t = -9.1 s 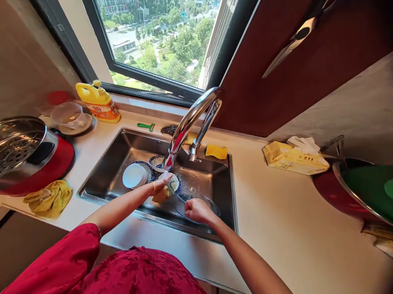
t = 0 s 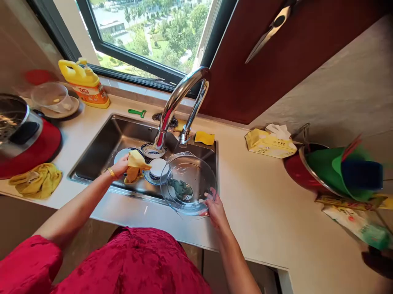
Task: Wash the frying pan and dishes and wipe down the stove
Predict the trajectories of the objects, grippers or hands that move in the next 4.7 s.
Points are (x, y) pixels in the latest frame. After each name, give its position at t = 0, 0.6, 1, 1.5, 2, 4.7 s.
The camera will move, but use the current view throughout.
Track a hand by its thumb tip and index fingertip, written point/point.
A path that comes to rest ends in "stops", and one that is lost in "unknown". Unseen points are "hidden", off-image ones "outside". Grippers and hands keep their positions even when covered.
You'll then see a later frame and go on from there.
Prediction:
clear glass baking dish: (188, 184) (169, 189) (176, 188) (175, 185) (181, 180) (209, 192)
yellow dishcloth: (136, 166) (177, 173) (167, 209) (174, 165) (201, 197) (187, 176)
left hand: (139, 161)/(137, 159) (181, 182)/(179, 170) (169, 205)/(172, 209) (170, 166)/(177, 167) (200, 205)/(203, 195) (189, 194)/(190, 183)
right hand: (204, 200)/(210, 186) (187, 204)/(192, 188) (193, 200)/(198, 185) (194, 194)/(197, 178) (198, 188)/(199, 181) (211, 179)/(198, 178)

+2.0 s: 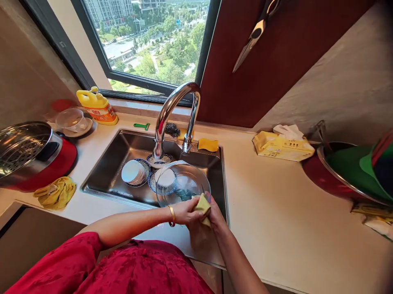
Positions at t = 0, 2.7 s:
clear glass baking dish: (183, 190) (216, 202)
yellow dishcloth: (203, 207) (187, 185)
left hand: (201, 215)/(206, 205) (189, 203)/(191, 193)
right hand: (200, 198)/(202, 191) (209, 187)/(195, 186)

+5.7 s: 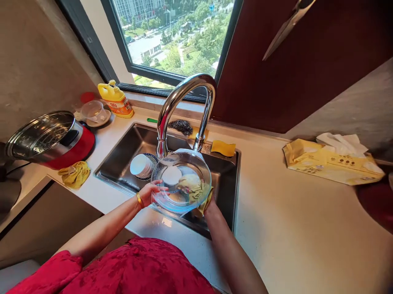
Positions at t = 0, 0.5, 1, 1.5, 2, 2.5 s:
clear glass baking dish: (181, 181) (175, 191) (168, 186) (170, 186) (160, 190) (156, 197)
yellow dishcloth: hidden (181, 182) (170, 193) (176, 185) (219, 159) (162, 172)
left hand: (160, 192)/(162, 181) (157, 193)/(156, 177) (149, 184)/(153, 170) (151, 185)/(153, 170) (140, 188)/(143, 172) (135, 196)/(136, 178)

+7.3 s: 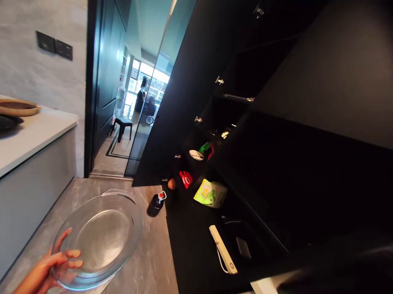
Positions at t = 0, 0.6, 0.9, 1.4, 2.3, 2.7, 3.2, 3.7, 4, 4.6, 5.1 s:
clear glass baking dish: (98, 239) (177, 151) (201, 133) (213, 129) (220, 136) (220, 138) (221, 139) (225, 137) (224, 137) (224, 136) (229, 139)
white and yellow-green packet: (225, 135) (225, 135) (225, 135) (225, 135) (225, 135) (225, 135) (225, 135) (225, 135) (234, 141) (251, 130) (242, 143)
left hand: (75, 256)/(70, 230) (167, 150)/(164, 146) (191, 131)/(191, 132) (208, 128)/(209, 131) unknown
right hand: (192, 272)/(186, 262) (205, 184)/(207, 180) (204, 143)/(208, 135) (215, 133)/(216, 132) (220, 140)/(220, 137) (221, 141)/(221, 139) (224, 141)/(224, 139) (224, 139)/(224, 139) (223, 139)/(223, 139) (222, 138)/(223, 138) (226, 141)/(226, 141)

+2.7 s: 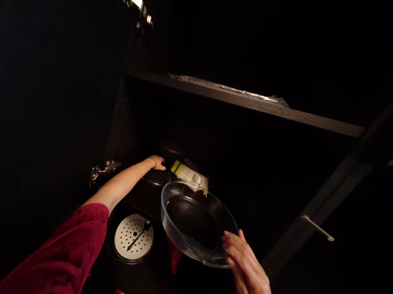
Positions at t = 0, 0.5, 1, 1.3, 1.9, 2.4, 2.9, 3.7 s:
clear glass baking dish: (199, 224) (195, 214) (204, 206) (207, 214) (208, 214) (209, 203) (198, 181) (227, 218)
white and yellow-green packet: (190, 176) (190, 176) (190, 176) (202, 185) (221, 153) (202, 172) (198, 172) (198, 172)
left hand: (165, 169)/(165, 162) (164, 167)/(164, 160) (175, 175)/(182, 162) (191, 186)/(197, 175) (207, 151)/(206, 149) (202, 160)/(203, 157) (184, 161)/(186, 158) outside
right hand: (228, 260)/(222, 249) (224, 241)/(218, 230) (221, 236)/(213, 224) (227, 245)/(216, 232) (226, 247)/(217, 234) (215, 224)/(210, 216) (210, 200)/(209, 190) unknown

